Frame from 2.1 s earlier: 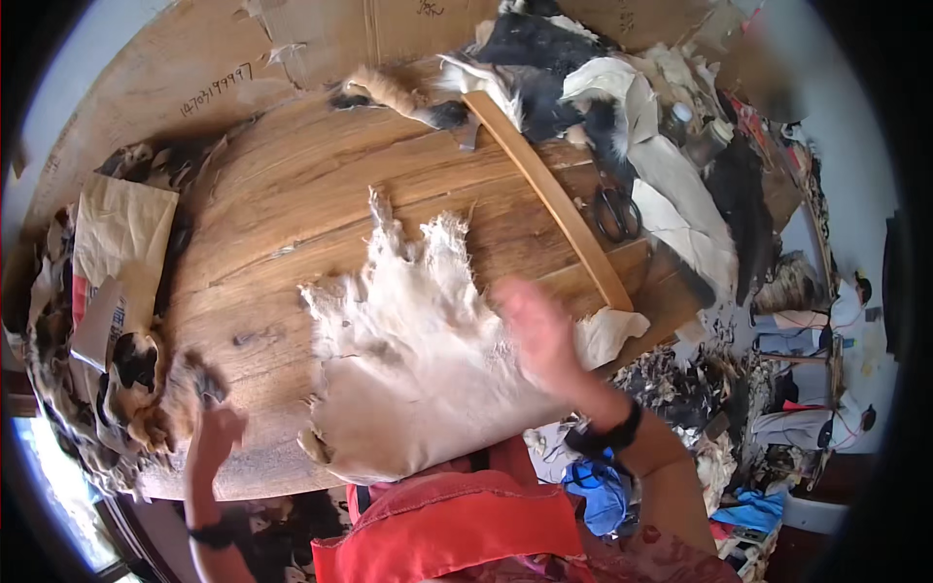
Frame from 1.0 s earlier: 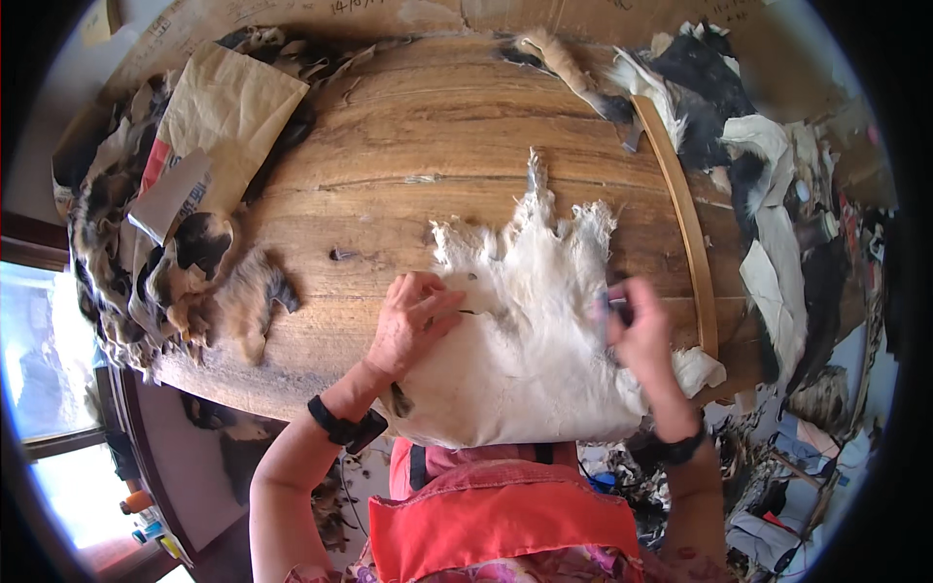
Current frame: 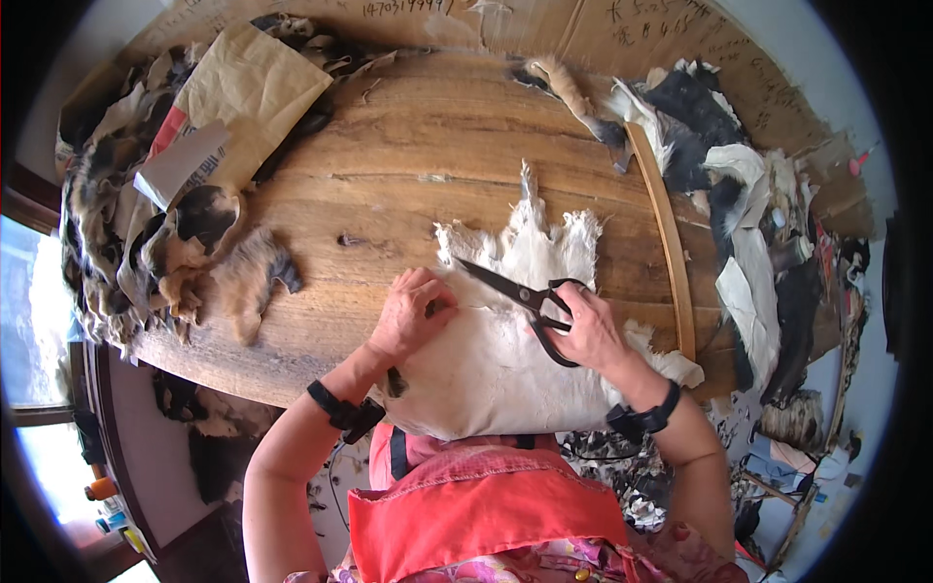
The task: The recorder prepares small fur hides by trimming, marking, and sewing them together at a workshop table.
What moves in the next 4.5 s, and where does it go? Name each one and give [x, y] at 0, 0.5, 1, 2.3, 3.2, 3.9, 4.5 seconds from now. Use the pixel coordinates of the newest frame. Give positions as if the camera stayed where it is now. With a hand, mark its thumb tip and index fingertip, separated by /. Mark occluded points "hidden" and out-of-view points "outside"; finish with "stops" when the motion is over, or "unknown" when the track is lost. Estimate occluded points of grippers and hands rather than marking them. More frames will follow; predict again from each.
black-handled scissors: [528, 297] [539, 314] [544, 314] [513, 302] [503, 308] [558, 307] [551, 313]
small white fur scrap: hidden hidden hidden hidden [430, 300] [348, 279] [331, 278]
left hand: [450, 313]/[448, 306] [448, 317]/[444, 306] [444, 316]/[442, 303] [431, 310]/[430, 306] [431, 303]/[433, 298] [399, 314]/[397, 299] [441, 300]/[434, 310]
right hand: [530, 327]/[554, 299] [561, 350]/[578, 312] [565, 349]/[583, 316] [540, 335]/[555, 300] [528, 348]/[543, 311] [560, 357]/[588, 348] [558, 365]/[585, 352]

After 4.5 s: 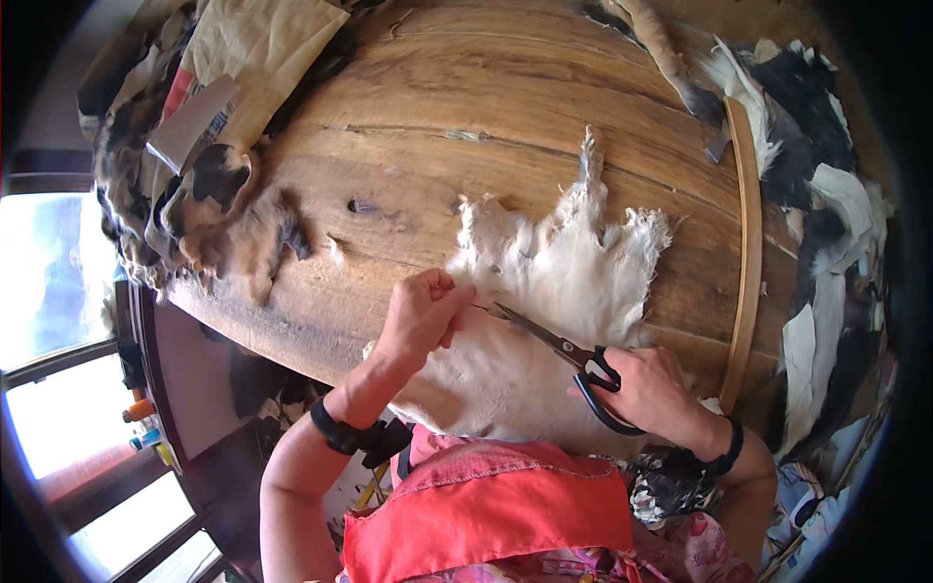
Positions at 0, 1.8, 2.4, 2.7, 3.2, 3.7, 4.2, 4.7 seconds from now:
black-handled scissors: [571, 351] [537, 331] [584, 364] [741, 357] [782, 302] stops
left hand: [459, 285]/[453, 293] [463, 306]/[465, 317] [445, 376]/[442, 374] [451, 322]/[451, 309] [444, 300]/[460, 292] [465, 330]/[480, 307] [467, 309]/[464, 300] [465, 318]/[481, 292]
right hand: [574, 391]/[612, 379] [556, 355]/[615, 368] [586, 405]/[607, 396] [717, 357]/[726, 376] [768, 423]/[774, 420] [748, 479]/[745, 478] [509, 337]/[517, 319] [508, 329]/[515, 305]

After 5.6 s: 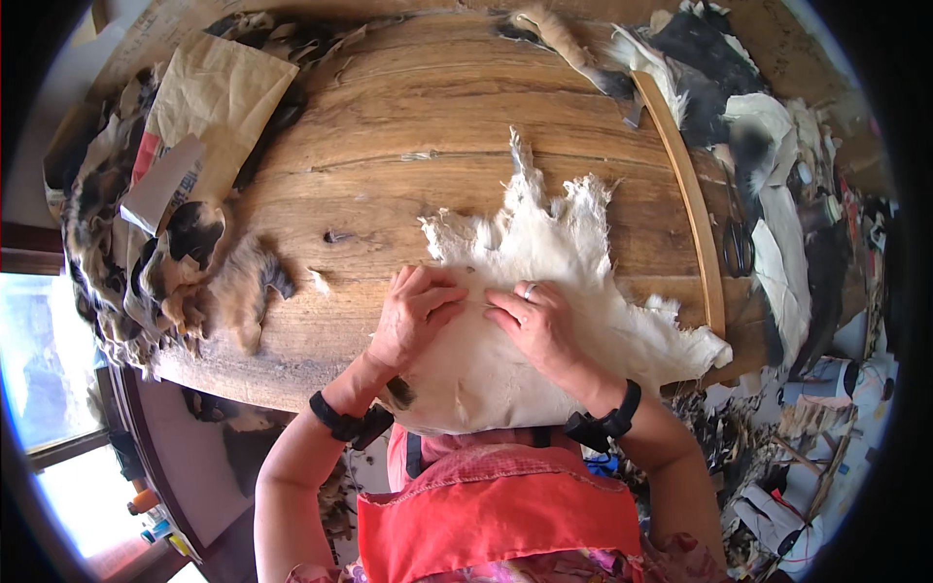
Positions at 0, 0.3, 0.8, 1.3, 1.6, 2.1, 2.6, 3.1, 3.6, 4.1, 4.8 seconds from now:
needle with white thread: [485, 305] [484, 299] [481, 293] [478, 297] [471, 305] [454, 321] [635, 296] [657, 336] [508, 354] [493, 337] [487, 382]
left hand: [456, 309]/[461, 292] [457, 306]/[460, 295] [457, 306]/[460, 295] [459, 307]/[461, 298] [459, 307]/[460, 296] [459, 302]/[458, 294] [446, 304]/[452, 284] [472, 321]/[480, 309] [493, 352]/[505, 351] [462, 289]/[469, 296] [460, 298]/[455, 295]
right hand: [490, 313]/[493, 298] [495, 307]/[494, 303] [491, 280]/[484, 275] [482, 295]/[482, 270] [477, 312]/[470, 284] [455, 351]/[450, 350] [841, 326]/[828, 322] unknown

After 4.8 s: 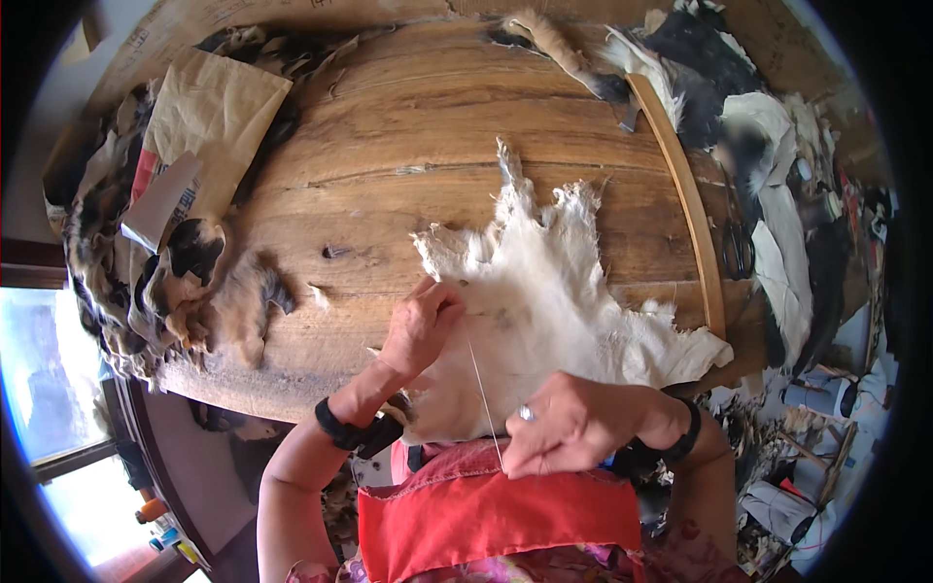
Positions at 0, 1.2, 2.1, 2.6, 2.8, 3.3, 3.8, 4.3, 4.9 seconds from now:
white fur hide: [522, 335] [517, 337] [530, 341] [550, 343] [558, 347] [489, 262] [465, 255] [463, 236] [452, 236]
needle with white thread: [484, 394] [589, 364] hidden hidden hidden hidden hidden hidden hidden
left hand: [458, 309]/[453, 306] [441, 317]/[445, 322] [457, 301]/[465, 279] [501, 285]/[508, 236] [491, 284]/[501, 240] [366, 311]/[349, 264] [424, 299]/[409, 237] [479, 254]/[464, 192] [178, 169]/[143, 166]
right hand: [521, 476]/[523, 471] [594, 372]/[595, 368] [755, 390]/[755, 390] [627, 387]/[640, 385] [651, 388]/[667, 379] [599, 270]/[611, 224] [544, 321]/[559, 278] [531, 266]/[545, 208] [535, 233]/[549, 184]

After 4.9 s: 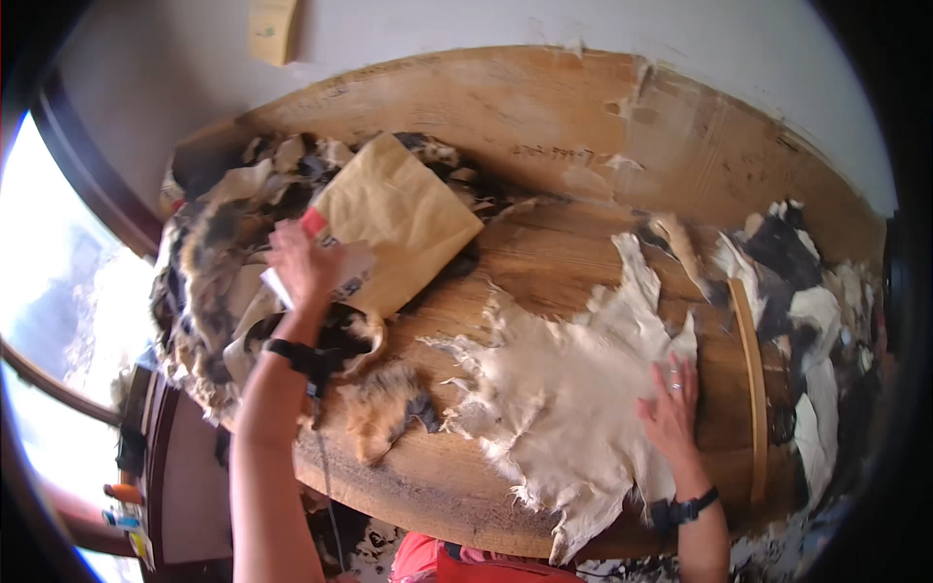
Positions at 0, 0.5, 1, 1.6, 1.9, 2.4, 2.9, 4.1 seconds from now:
white fur hide: [569, 396] [569, 396] [569, 396] [569, 396] [569, 396] [569, 396] [569, 396] [589, 343]
paper pattern, brown on one side and white on the other: [382, 226] [456, 228] [624, 406] [597, 412] [590, 402] [593, 399] [588, 398] [578, 415]
left hand: [332, 246]/[297, 223] [407, 257]/[413, 244] [504, 447]/[519, 428] [459, 442]/[476, 422] [450, 432]/[475, 407] [617, 463]/[637, 411] [617, 458]/[632, 403] [644, 433]/[640, 377]
right hand: [637, 404]/[657, 366] [621, 405]/[645, 365] [682, 437]/[659, 421] [664, 450]/[665, 468] [657, 441]/[658, 459] [657, 441]/[659, 455] [640, 401]/[650, 376] [663, 352]/[659, 341]

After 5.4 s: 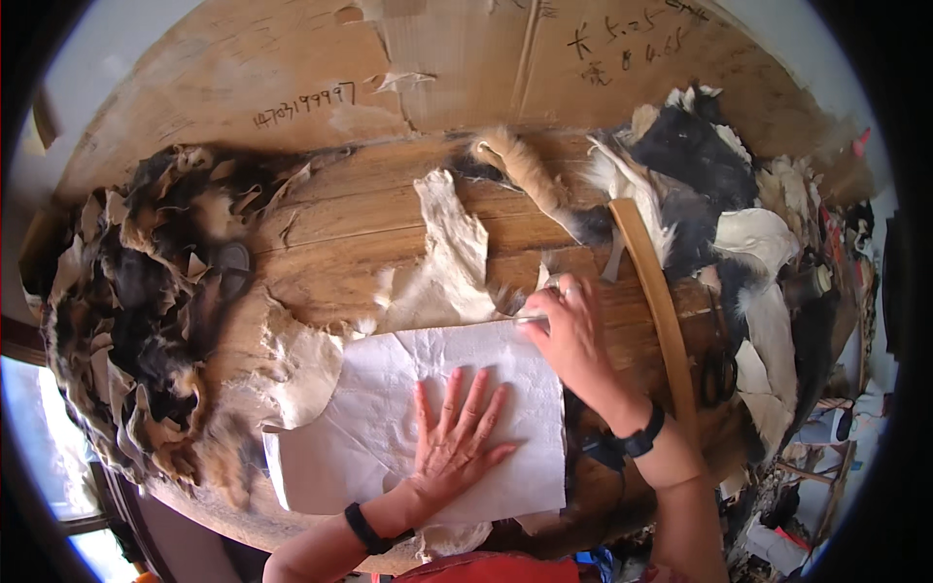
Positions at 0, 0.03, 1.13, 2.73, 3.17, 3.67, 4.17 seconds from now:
white fur hide: [437, 318] [431, 320] [413, 334] [348, 355] [400, 310] stops
round dark metal weight: [232, 268] [232, 268] [232, 268] [232, 268] [240, 256] [254, 268] [487, 418]
left hand: [509, 449]/[502, 388] [510, 447]/[503, 387] [381, 350]/[376, 333] [310, 320]/[305, 299] [264, 278]/[235, 241] [268, 283]/[254, 238] [465, 428]/[491, 366]
right hand: [524, 324]/[526, 306] [515, 340]/[517, 314] [420, 433]/[400, 388] [404, 442]/[391, 387] [402, 445]/[390, 386] [407, 476]/[394, 427] [454, 543]/[437, 510]

